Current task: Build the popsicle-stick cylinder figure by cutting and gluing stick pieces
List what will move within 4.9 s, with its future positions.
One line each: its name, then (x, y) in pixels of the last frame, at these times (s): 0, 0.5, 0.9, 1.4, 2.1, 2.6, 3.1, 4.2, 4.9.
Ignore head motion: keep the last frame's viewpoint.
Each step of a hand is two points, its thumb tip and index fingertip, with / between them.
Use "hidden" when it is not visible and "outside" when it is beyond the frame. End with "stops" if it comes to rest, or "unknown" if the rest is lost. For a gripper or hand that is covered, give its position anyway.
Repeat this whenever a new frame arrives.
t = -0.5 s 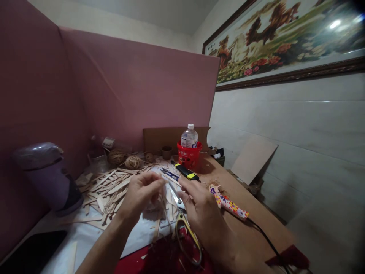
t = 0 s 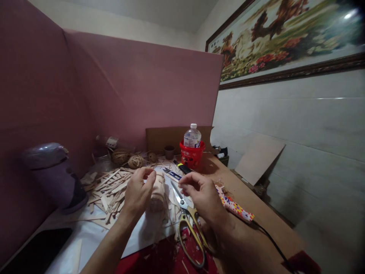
popsicle-stick cylinder: (157, 192) (159, 187) (175, 194) (177, 205) (181, 213) (175, 197) stops
left hand: (157, 171)/(156, 175) (163, 188)/(155, 174) (174, 200)/(170, 179) (180, 215)/(181, 189) (185, 206)/(186, 191) (175, 193)/(170, 179) (173, 193)/(169, 178) (169, 192)/(168, 183) (173, 191)/(167, 182)
right hand: (182, 185)/(179, 185) (182, 184)/(183, 187) (185, 187)/(184, 189) (182, 195)/(180, 200) (182, 199)/(179, 204) (185, 186)/(186, 172) (178, 199)/(186, 170) (177, 199)/(189, 170) (177, 195)/(189, 170)

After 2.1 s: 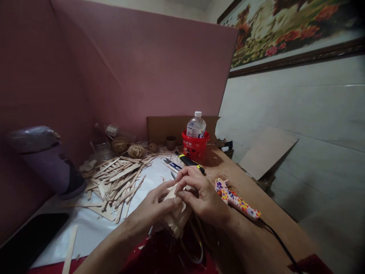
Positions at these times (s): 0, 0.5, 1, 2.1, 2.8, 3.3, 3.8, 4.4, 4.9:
popsicle-stick cylinder: (177, 207) (171, 190) (171, 187) (170, 190) (172, 189) (171, 191) (170, 191) (170, 189) (169, 184)
left hand: (182, 199)/(185, 183) (172, 185)/(168, 170) (169, 185)/(166, 169) (166, 184)/(166, 174) (169, 183)/(164, 172) (171, 187)/(164, 189) (171, 187)/(167, 192) (157, 180)/(153, 181) (163, 175)/(180, 181)
right hand: (180, 192)/(176, 197) (184, 177)/(185, 163) (174, 192)/(186, 161) (173, 191)/(189, 161) (174, 188)/(189, 161) (174, 188)/(189, 161) (172, 190)/(187, 162) (176, 187)/(187, 161) (181, 179)/(185, 160)

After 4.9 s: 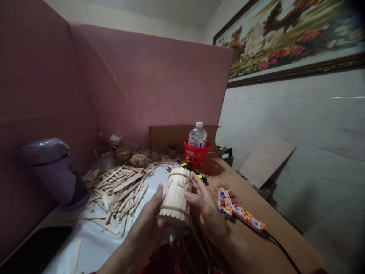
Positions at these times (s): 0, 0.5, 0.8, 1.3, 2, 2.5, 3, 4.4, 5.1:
popsicle-stick cylinder: (177, 196) (173, 190) (172, 191) (178, 197) (182, 203) (183, 204) (182, 204) (181, 202) (180, 199)
floral hot glue gun: (236, 209) (234, 205) (231, 205) (255, 205) (232, 221) (229, 220) (230, 221) (229, 218) (237, 194)
left hand: (170, 186)/(186, 191) (174, 192)/(184, 191) (176, 193)/(182, 193) (179, 199)/(184, 196) (186, 208)/(184, 198) (186, 209)/(184, 198) (186, 208)/(184, 199) (185, 204)/(187, 198) (180, 200)/(185, 200)
right hand: (188, 190)/(190, 170) (233, 206)/(224, 190) (242, 215)/(227, 196) (243, 218)/(247, 243) (222, 237)/(207, 232) (219, 238)/(200, 229) (219, 237)/(205, 236) (218, 243)/(213, 247) (241, 198)/(233, 187)

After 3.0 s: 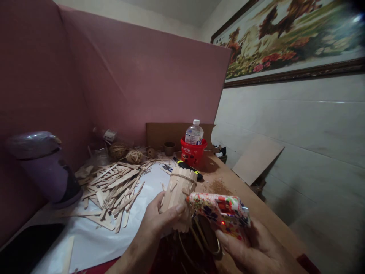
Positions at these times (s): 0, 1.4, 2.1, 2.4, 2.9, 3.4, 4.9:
popsicle-stick cylinder: (179, 199) (178, 197) (177, 194) (175, 193) (176, 195) (176, 179) (171, 189)
floral hot glue gun: (226, 212) (225, 210) (231, 189) (225, 200) (232, 201) stops
left hand: (183, 203)/(180, 194) (182, 199)/(183, 194) (178, 195)/(182, 196) (176, 194)/(181, 195) (176, 192)/(182, 189) (157, 194)/(152, 187) (169, 187)/(180, 188)
right hand: (216, 228)/(202, 228) (215, 234)/(209, 238) (235, 193)/(227, 183) (233, 206)/(226, 196) (179, 201)/(168, 186) (179, 186)/(175, 176) unknown

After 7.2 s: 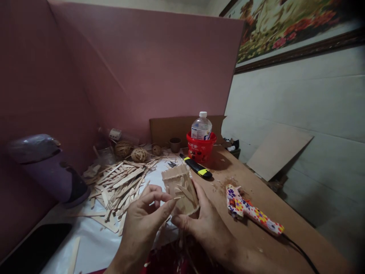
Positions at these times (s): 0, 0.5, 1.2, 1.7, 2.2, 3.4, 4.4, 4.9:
left hand: (176, 200)/(172, 205) (173, 202)/(169, 205) (174, 202)/(170, 205) (176, 200)/(171, 207) (177, 201)/(169, 209) (180, 194)/(173, 181) (179, 191)/(175, 178) (181, 191)/(174, 181)

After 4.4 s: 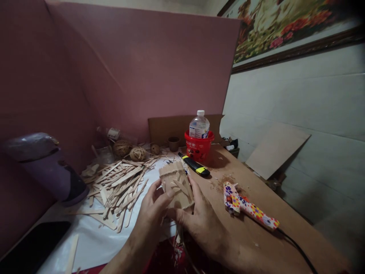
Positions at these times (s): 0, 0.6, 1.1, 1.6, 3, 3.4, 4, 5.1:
popsicle-stick cylinder: (177, 187) (175, 190) (175, 190) (176, 188) (167, 183) (165, 183) (157, 179) (160, 185)
left hand: (176, 188)/(172, 175) (177, 187)/(171, 178) (177, 187)/(172, 177) (178, 193)/(169, 176) (162, 185)/(162, 172) (163, 185)/(159, 170) (168, 187)/(141, 167) (166, 188)/(149, 173)
right hand: (171, 210)/(186, 173) (170, 213)/(187, 174) (170, 211)/(186, 173) (181, 201)/(186, 173) (210, 181)/(205, 199) (199, 183)/(198, 197) unknown

